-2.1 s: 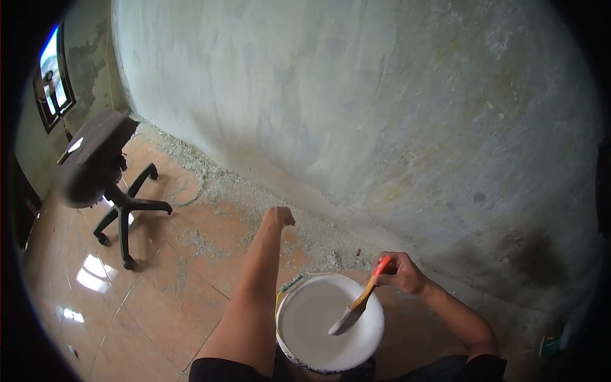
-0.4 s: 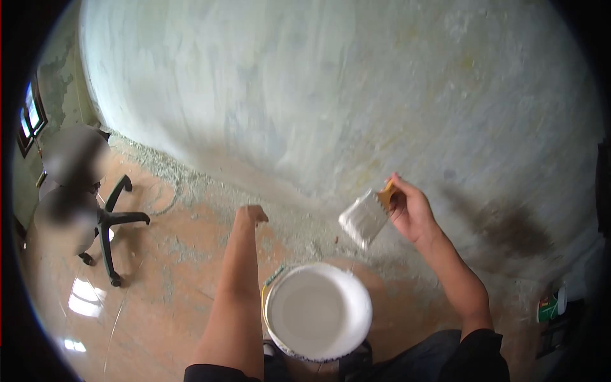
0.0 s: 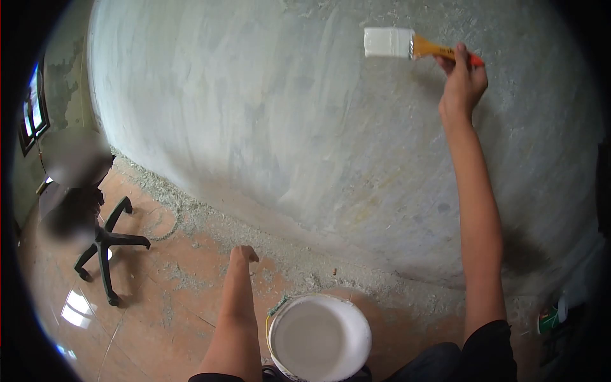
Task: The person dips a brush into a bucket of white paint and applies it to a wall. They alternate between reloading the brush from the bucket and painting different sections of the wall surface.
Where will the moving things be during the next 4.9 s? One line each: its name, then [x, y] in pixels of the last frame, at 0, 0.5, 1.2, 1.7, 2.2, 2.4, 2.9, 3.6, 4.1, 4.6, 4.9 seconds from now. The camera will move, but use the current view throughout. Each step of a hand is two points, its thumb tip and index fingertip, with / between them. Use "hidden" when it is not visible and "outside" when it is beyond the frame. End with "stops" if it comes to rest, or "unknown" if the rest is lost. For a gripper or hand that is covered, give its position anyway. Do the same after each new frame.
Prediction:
paintbrush with yellow and red handle: [418, 47] [344, 58] [319, 136] [341, 13] [321, 151] [319, 114] [336, 16] [326, 164] [378, 39] [340, 171] [342, 180]
right hand: [460, 47]/[456, 53] [342, 82]/[347, 82] [319, 138]/[325, 131] [340, 26]/[345, 17] [308, 178]/[314, 173] [316, 114]/[326, 110] [330, 20]/[341, 15] [327, 169]/[335, 161] [379, 57]/[387, 52] [335, 197]/[341, 192] [346, 183]/[353, 178]

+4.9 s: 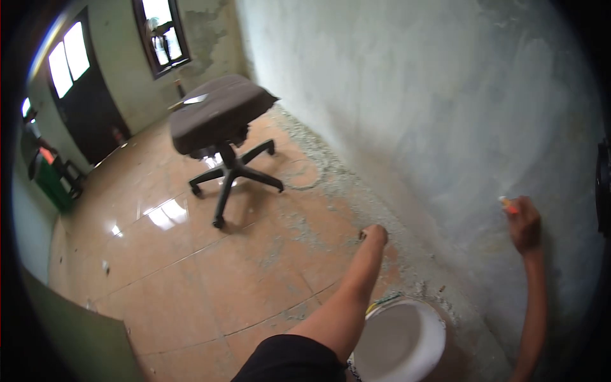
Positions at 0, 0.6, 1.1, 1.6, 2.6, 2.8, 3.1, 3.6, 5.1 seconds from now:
paintbrush with yellow and red handle: [507, 204] [488, 247] [486, 249] [484, 248] [544, 203] [552, 190] [509, 212] [486, 232] [487, 212]
left hand: [382, 246]/[377, 240] [351, 241]/[346, 237] [353, 242]/[350, 239] [356, 243]/[352, 239] [374, 242]/[368, 241] [377, 239]/[368, 237] [380, 241]/[372, 238] stops
right hand: [509, 209]/[516, 207] [493, 249]/[496, 250] [489, 249]/[493, 248] [486, 248]/[492, 247] [543, 215]/[549, 211] [544, 216]/[551, 211] [495, 236]/[498, 233] [485, 238]/[490, 236] [481, 225]/[487, 222]

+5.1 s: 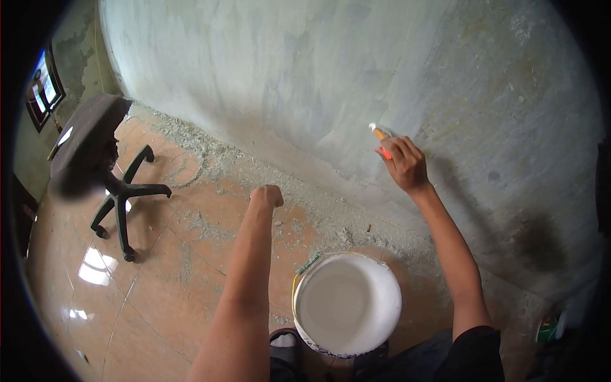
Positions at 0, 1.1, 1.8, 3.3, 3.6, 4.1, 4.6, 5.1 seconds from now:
paintbrush with yellow and red handle: [380, 137] [377, 137] [355, 198] [353, 165] [339, 199] [366, 121] [399, 74] [383, 175]
left hand: [274, 204]/[273, 202] [272, 204]/[271, 202] [272, 206]/[271, 205] [278, 205]/[278, 203] [280, 207]/[281, 204] [286, 208]/[284, 204] [301, 212]/[299, 209] [304, 209]/[305, 206]
right hand: [378, 152]/[384, 148] [375, 154]/[379, 150] [354, 210]/[355, 206] [352, 189]/[351, 186] [339, 209]/[340, 207] [364, 139]/[365, 136] [395, 104]/[393, 102] [384, 186]/[385, 184]

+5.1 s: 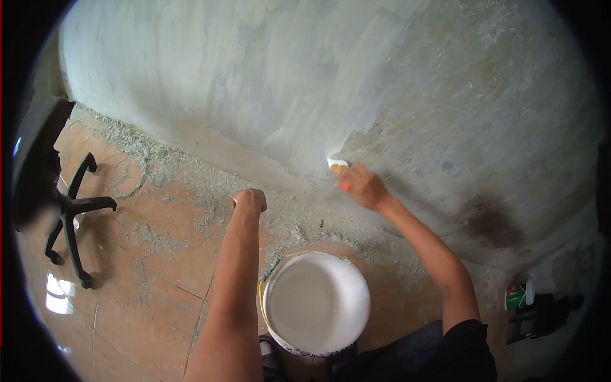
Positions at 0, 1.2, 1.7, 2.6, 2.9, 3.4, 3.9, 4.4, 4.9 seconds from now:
paintbrush with yellow and red handle: [339, 171] [370, 141] [352, 170] [346, 162] [332, 190] [364, 149] [336, 199] stops
left hand: [256, 210]/[255, 207] [241, 213]/[238, 211] [240, 213]/[236, 211] [241, 213]/[238, 210] [239, 209]/[235, 206] [237, 211]/[233, 208] [232, 203]/[225, 178] [234, 187]/[227, 187] [193, 134]/[219, 151]
right hand: [341, 182]/[342, 180] [373, 143]/[378, 141] [350, 192]/[350, 191] [344, 188]/[343, 185] [334, 207]/[333, 203] [362, 175]/[360, 170] [341, 215]/[338, 212] [339, 214]/[338, 211] [339, 212]/[339, 205]

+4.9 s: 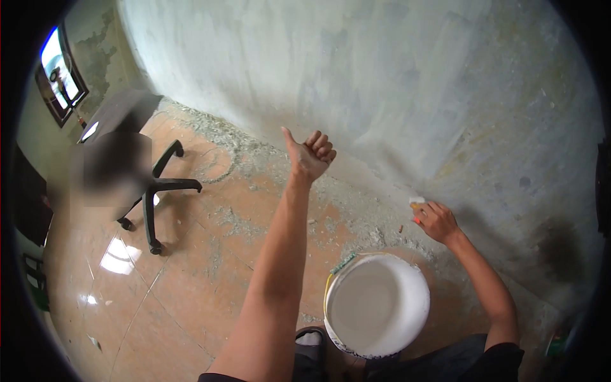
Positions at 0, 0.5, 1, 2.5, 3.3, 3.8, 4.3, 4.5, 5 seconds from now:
paintbrush with yellow and red handle: [417, 206] [445, 167] [429, 195] [463, 142] [422, 212] [377, 204] [381, 211] [384, 204] [397, 207]
left hand: [285, 131]/[309, 148] [305, 131]/[319, 156] [333, 202]/[321, 199] [334, 211]/[325, 204] [303, 218]/[295, 214] [257, 234]/[251, 230] [270, 225]/[261, 224] [277, 219]/[262, 217] [287, 215]/[275, 211]
right hand: [417, 218]/[418, 211] [448, 174]/[452, 166] [425, 216]/[424, 214] [466, 154]/[469, 150] [425, 214]/[427, 211] [400, 197]/[401, 199] [404, 208]/[400, 206] [405, 216]/[400, 210] [414, 222]/[406, 221]

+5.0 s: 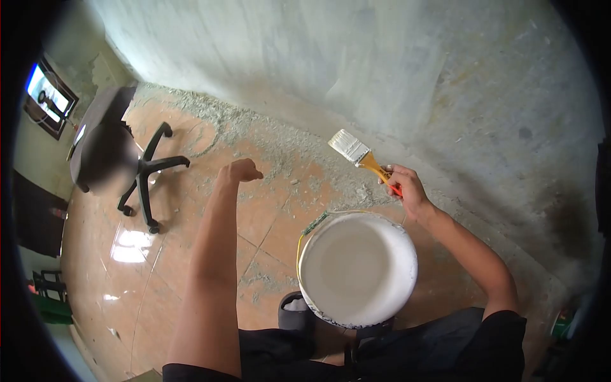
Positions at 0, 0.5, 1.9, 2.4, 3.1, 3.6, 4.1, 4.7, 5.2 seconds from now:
paintbrush with yellow and red handle: [368, 160] [434, 118] [429, 145] [515, 58] [430, 157] [362, 271] [361, 270] [384, 260] [409, 275]
left hand: [262, 177]/[252, 175] [283, 165]/[273, 163] [288, 166]/[277, 162] [290, 168]/[280, 163] [291, 161]/[279, 159] [290, 162]/[281, 161] [288, 163]/[279, 162] [289, 165]/[279, 163] [300, 158]/[297, 155]
right hand: [389, 177]/[380, 175] [445, 134]/[452, 131] [437, 162]/[437, 160] [526, 92]/[530, 85] [450, 166]/[454, 159] [370, 270]/[374, 264] [370, 271]/[371, 266] [397, 263]/[399, 257] [438, 276]/[433, 267]

